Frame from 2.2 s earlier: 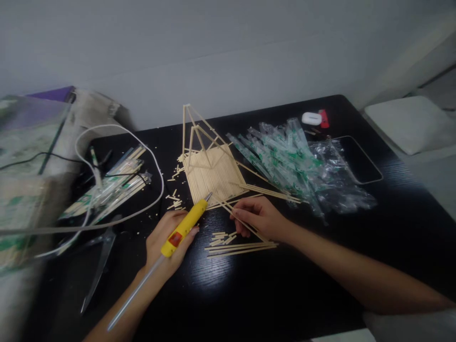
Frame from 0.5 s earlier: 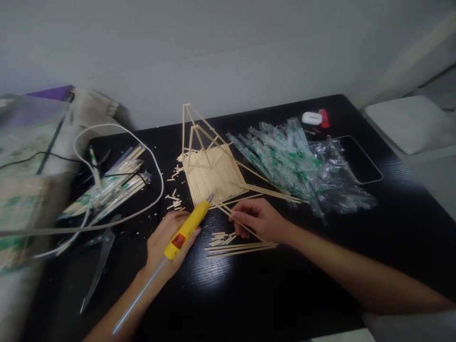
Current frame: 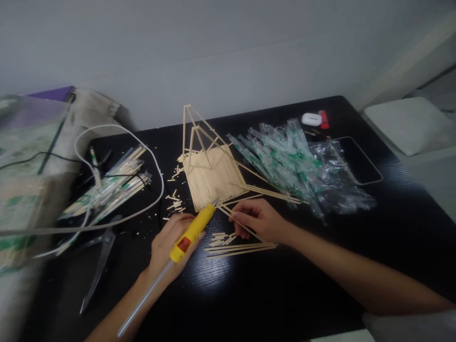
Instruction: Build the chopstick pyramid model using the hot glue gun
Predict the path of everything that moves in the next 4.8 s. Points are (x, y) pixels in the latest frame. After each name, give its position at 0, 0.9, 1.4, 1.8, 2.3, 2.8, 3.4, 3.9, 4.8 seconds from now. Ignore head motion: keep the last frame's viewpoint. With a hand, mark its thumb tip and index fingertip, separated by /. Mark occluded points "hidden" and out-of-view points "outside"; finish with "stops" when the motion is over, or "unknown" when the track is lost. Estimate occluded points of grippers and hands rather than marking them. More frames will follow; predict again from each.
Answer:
yellow hot glue gun: (192, 233) (187, 229) (185, 230) (184, 229) (188, 232) (185, 231) (189, 232) (190, 231) (187, 229)

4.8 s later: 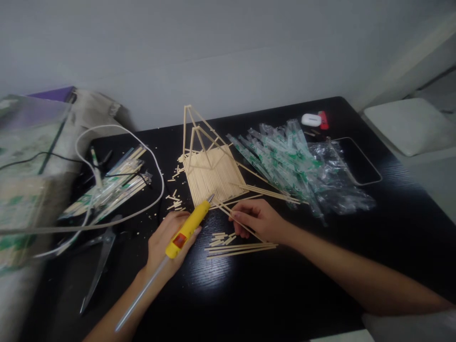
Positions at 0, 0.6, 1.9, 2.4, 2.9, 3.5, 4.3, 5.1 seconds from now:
yellow hot glue gun: (187, 229) (196, 236) (192, 232) (193, 234) (194, 235) (191, 231) (190, 232) (167, 220)
left hand: (196, 227)/(197, 222) (201, 231)/(201, 225) (200, 230)/(200, 227) (201, 231)/(200, 228) (200, 230)/(199, 225) (199, 229)/(199, 223) (197, 228)/(197, 223) (178, 222)/(185, 220)

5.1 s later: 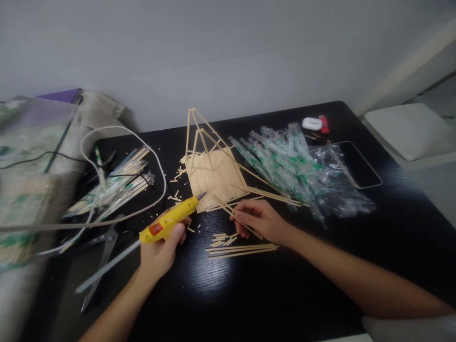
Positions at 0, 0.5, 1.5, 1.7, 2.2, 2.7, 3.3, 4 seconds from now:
left hand: (181, 222)/(187, 220) (161, 222)/(176, 231) (164, 223)/(174, 239) (164, 223)/(174, 239) (165, 222)/(174, 239) (165, 222)/(175, 238) (164, 223)/(174, 239) (164, 222)/(171, 243)
right hand: (233, 214)/(232, 222) (234, 222)/(232, 223) stops

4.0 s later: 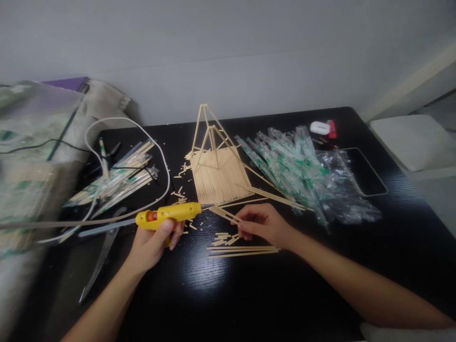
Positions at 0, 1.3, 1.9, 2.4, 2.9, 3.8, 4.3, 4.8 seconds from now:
yellow hot glue gun: (169, 215) (164, 218) (182, 233) (184, 234) (185, 232) (185, 234) (186, 234) (186, 238)
joined pair of wooden chopsticks: (239, 221) (241, 219) (242, 220) (243, 220) (242, 220) (242, 220) (242, 219) (245, 213)
left hand: (169, 218)/(174, 239) (169, 226)/(184, 223) (195, 229)/(195, 224) (196, 229)/(196, 225) (196, 228)/(196, 224) (196, 228)/(196, 224) (196, 228)/(195, 224) (197, 231)/(198, 227)
right hand: (236, 225)/(233, 225) (237, 221)/(233, 222) (238, 221)/(235, 222) (238, 221)/(236, 223) (238, 221)/(236, 223) (238, 221)/(236, 224) (238, 221)/(236, 224) (240, 210)/(235, 218)

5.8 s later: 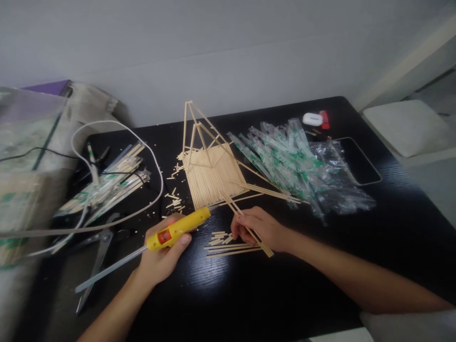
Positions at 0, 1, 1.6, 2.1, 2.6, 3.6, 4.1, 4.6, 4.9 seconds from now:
yellow hot glue gun: (178, 229) (185, 232) (178, 229) (183, 234) (179, 232) (195, 236) (201, 239) stops
left hand: (189, 232)/(193, 230) (195, 234)/(195, 236) (190, 230)/(185, 239) (195, 233)/(190, 239) (191, 231)/(193, 225) (197, 231)/(202, 223) stops
right hand: (233, 216)/(235, 239) (230, 223)/(234, 243) (229, 224)/(234, 245) (229, 225)/(234, 245) (229, 224)/(235, 248) (229, 217)/(241, 246) stops

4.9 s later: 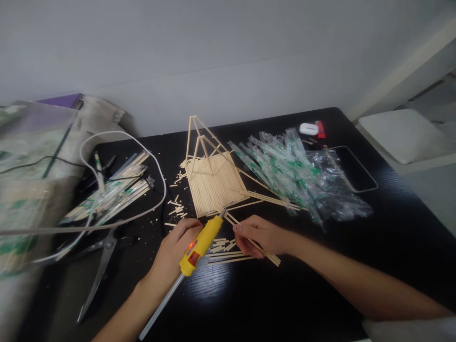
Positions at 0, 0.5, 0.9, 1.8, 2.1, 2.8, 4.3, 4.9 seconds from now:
yellow hot glue gun: (200, 246) (194, 239) (192, 241) (191, 241) (199, 249) (199, 249) (196, 249) (196, 249)
left hand: (198, 236)/(204, 230) (199, 235)/(201, 228) (197, 233)/(198, 226) (197, 235)/(198, 229) (194, 236)/(202, 234) (195, 237)/(203, 234) (207, 243)/(202, 239) (208, 243)/(201, 242)

